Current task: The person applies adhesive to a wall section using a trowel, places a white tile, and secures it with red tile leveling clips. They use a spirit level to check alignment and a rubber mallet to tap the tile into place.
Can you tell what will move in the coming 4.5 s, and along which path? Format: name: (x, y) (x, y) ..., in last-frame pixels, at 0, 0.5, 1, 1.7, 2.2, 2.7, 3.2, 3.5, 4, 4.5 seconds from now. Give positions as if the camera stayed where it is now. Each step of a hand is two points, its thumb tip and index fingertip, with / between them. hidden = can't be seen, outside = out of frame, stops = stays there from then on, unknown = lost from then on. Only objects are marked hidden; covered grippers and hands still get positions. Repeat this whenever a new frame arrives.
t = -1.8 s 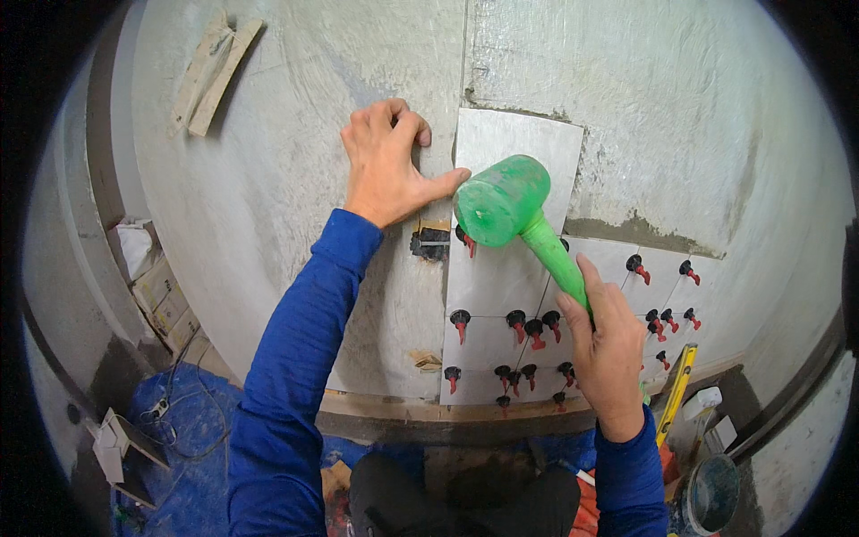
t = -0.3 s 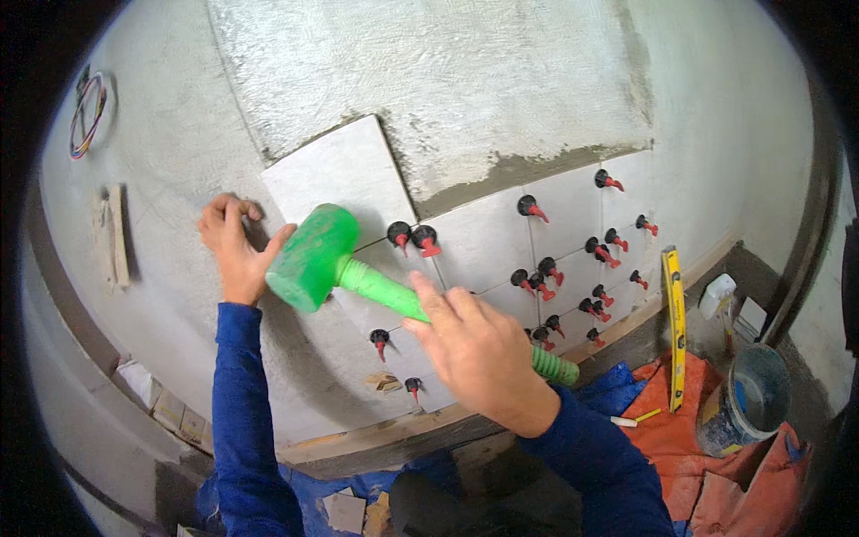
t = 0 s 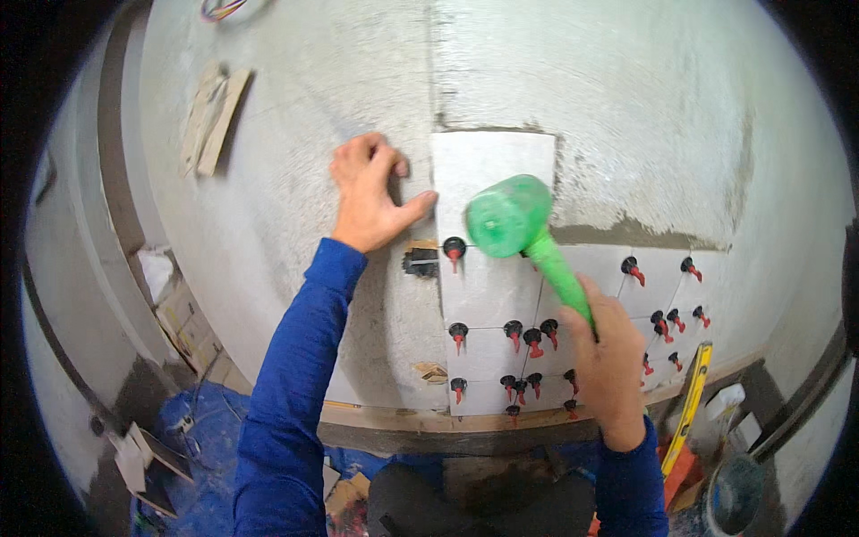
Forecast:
green rubber mallet: (540, 246) (416, 276) (408, 265) (422, 255) (415, 264) (412, 364) (463, 423) (399, 330) (402, 262) (401, 265)
left hand: (427, 200)/(396, 174) (348, 170)/(356, 155) (300, 173)/(342, 149) (304, 176)/(348, 152) (306, 176)/(349, 152) (350, 173)/(358, 160) (412, 188)/(395, 183) (343, 152)/(336, 152) (339, 158)/(332, 150) (339, 159)/(333, 150)
right hand: (564, 313)/(580, 276) (460, 334)/(471, 290) (433, 326)/(450, 286) (435, 322)/(458, 285) (433, 332)/(454, 293) (433, 412)/(453, 383) (475, 453)/(487, 430) (421, 393)/(434, 352) (408, 328)/(426, 288) (405, 333)/(426, 293)

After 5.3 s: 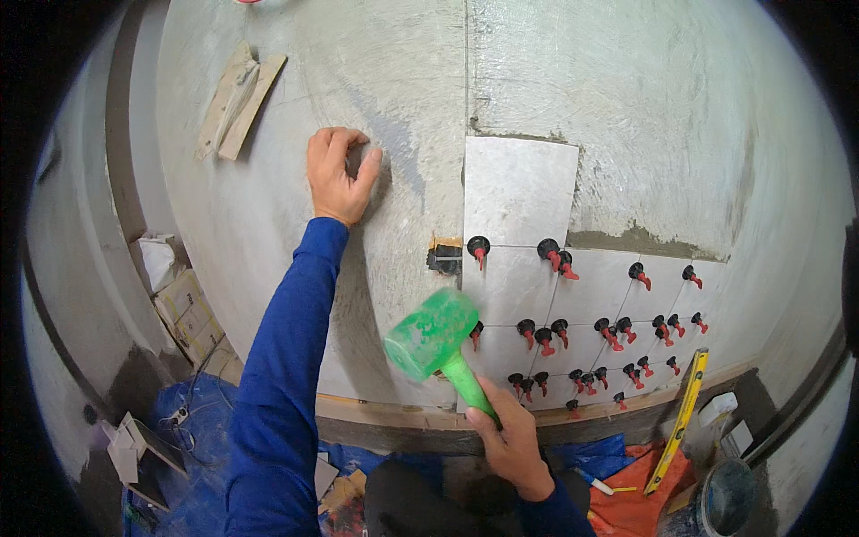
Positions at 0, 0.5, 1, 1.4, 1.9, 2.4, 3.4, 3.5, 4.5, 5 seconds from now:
green rubber mallet: (455, 367) (575, 290) (566, 238) (566, 226) (558, 227) (555, 225) (565, 237) (565, 227) (622, 290) (706, 313)
left hand: (378, 152)/(362, 142) (479, 170)/(434, 129) (483, 172)/(440, 132) (488, 182)/(447, 136) (490, 183)/(450, 138) (489, 183)/(448, 139) (485, 187)/(448, 143) (485, 186)/(447, 143) (483, 181)/(456, 148) (478, 185)/(439, 153)
right hand: (471, 412)/(477, 374) (579, 342)/(566, 308) (574, 282)/(563, 256) (566, 274)/(564, 246) (558, 268)/(559, 242) (556, 266)/(560, 240) (560, 282)/(564, 253) (562, 273)/(564, 245) (612, 341)/(605, 318) unknown

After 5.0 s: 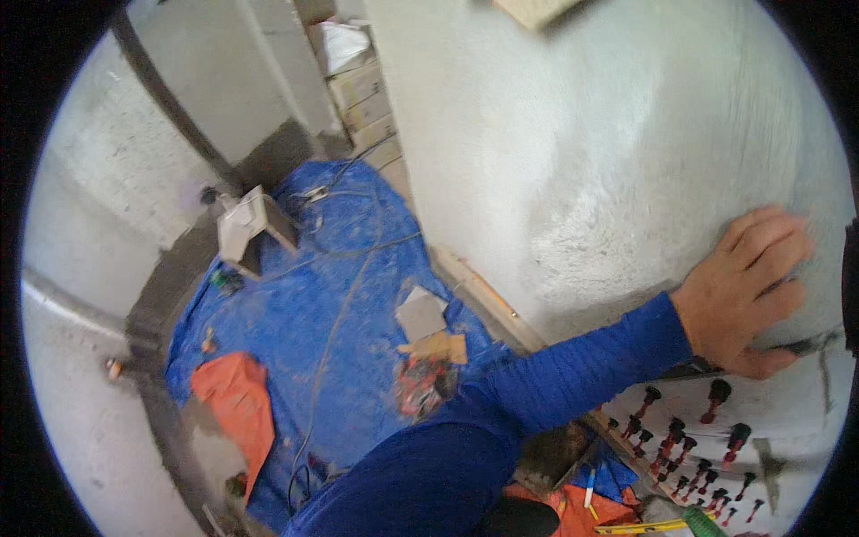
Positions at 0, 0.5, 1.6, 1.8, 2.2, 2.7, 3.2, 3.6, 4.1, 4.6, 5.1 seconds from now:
green rubber mallet: outside outside (340, 476) (380, 429) (347, 402) (235, 401) (238, 284) (243, 281) (242, 288) (241, 298) (237, 384)
left hand: (772, 361)/(788, 295) (491, 365)/(487, 305) outside outside outside outside outside outside outside unknown

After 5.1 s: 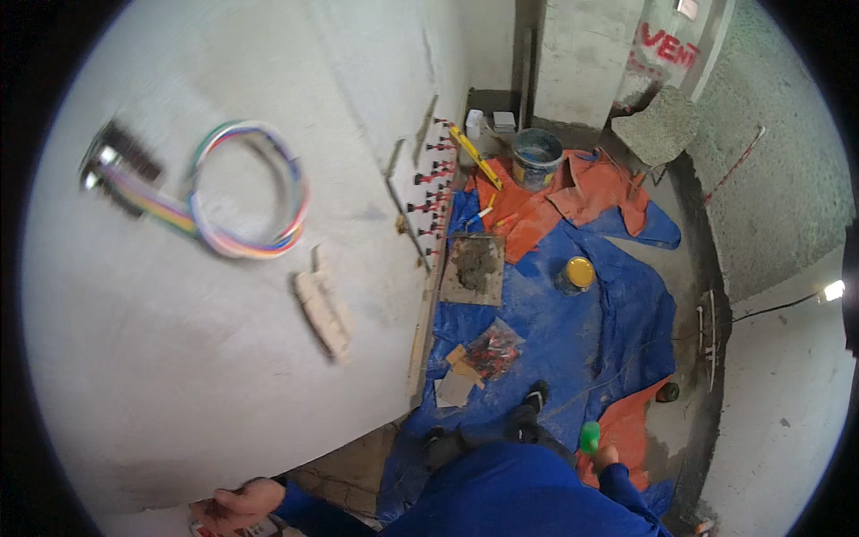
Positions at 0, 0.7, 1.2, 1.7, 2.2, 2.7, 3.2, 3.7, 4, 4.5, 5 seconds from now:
green rubber mallet: (591, 442) (620, 320) (613, 243) (551, 230) (550, 218) (528, 137) stops
left hand: (211, 499)/(190, 497) (227, 515)/(213, 526) outside (553, 294)/(547, 301) (574, 319)/(570, 329) (500, 336)/(500, 340) (469, 312)/(470, 315) (436, 280)/(438, 286) (420, 271)/(421, 276) (394, 264)/(396, 271) (397, 262)/(397, 269)
right hand: (587, 455)/(595, 459) (628, 330)/(632, 331) (621, 254)/(625, 255) (577, 238)/(563, 228) (584, 219)/(566, 218) (536, 155)/(536, 144) (534, 153)/(534, 144) (531, 148)/(534, 145) (507, 165)/(511, 157) (477, 239)/(472, 234) (470, 232)/(467, 226)

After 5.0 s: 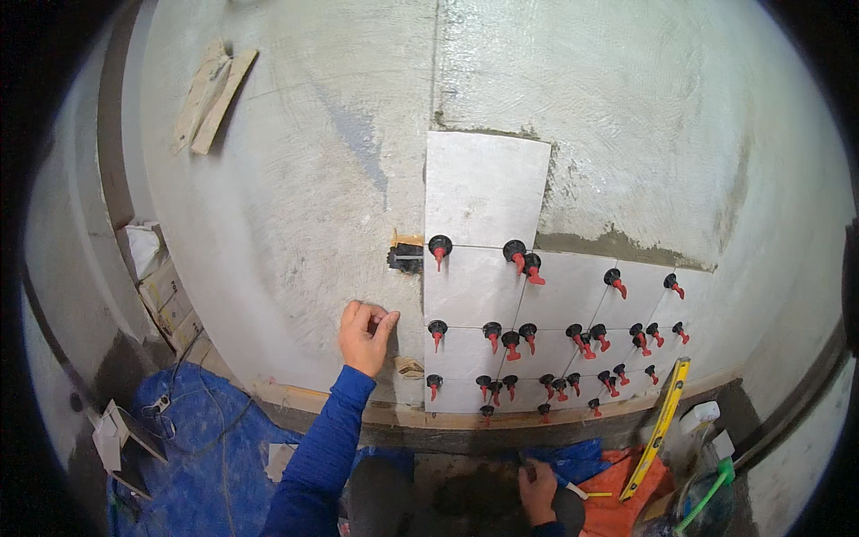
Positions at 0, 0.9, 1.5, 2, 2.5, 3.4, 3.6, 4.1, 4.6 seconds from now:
left hand: (393, 317)/(381, 319) (440, 265)/(443, 243) (442, 264)/(449, 247) (443, 265)/(450, 245) (447, 264)/(447, 252) (434, 269)/(435, 247) (458, 313)/(451, 297) (509, 272)/(502, 251) (509, 274)/(518, 248)
right hand: (521, 469)/(529, 460) (447, 274)/(447, 251) (446, 260)/(463, 270) (447, 258)/(460, 270) (445, 256)/(462, 271) (451, 268)/(470, 275) (518, 265)/(538, 273) (523, 268)/(540, 271) (519, 270)/(532, 272)

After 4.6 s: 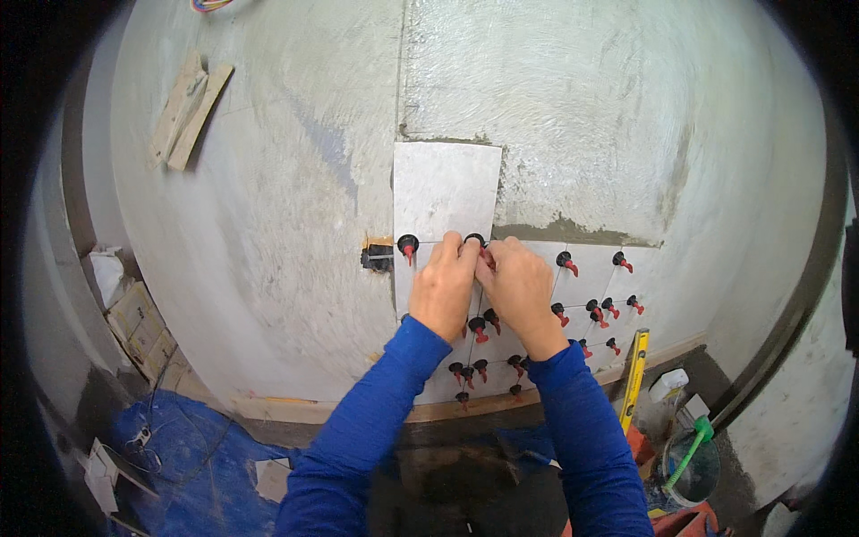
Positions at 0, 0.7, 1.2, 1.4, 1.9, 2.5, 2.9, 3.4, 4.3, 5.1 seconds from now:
left hand: (470, 264)/(477, 241) (464, 253)/(477, 236) (463, 254)/(475, 240) (464, 253)/(474, 241) (461, 253)/(474, 242) (459, 252)/(475, 238) (445, 255)/(483, 227) (435, 235)/(461, 214) (391, 211)/(348, 185) (331, 250)/(324, 246)
right hand: (479, 260)/(491, 261) (474, 257)/(484, 262) (474, 258)/(484, 262) (475, 259)/(485, 263) (475, 259)/(484, 264) (472, 258)/(481, 261) (473, 413)/(483, 414) (471, 468)/(476, 469) (476, 474)/(483, 473) (483, 483)/(490, 482)

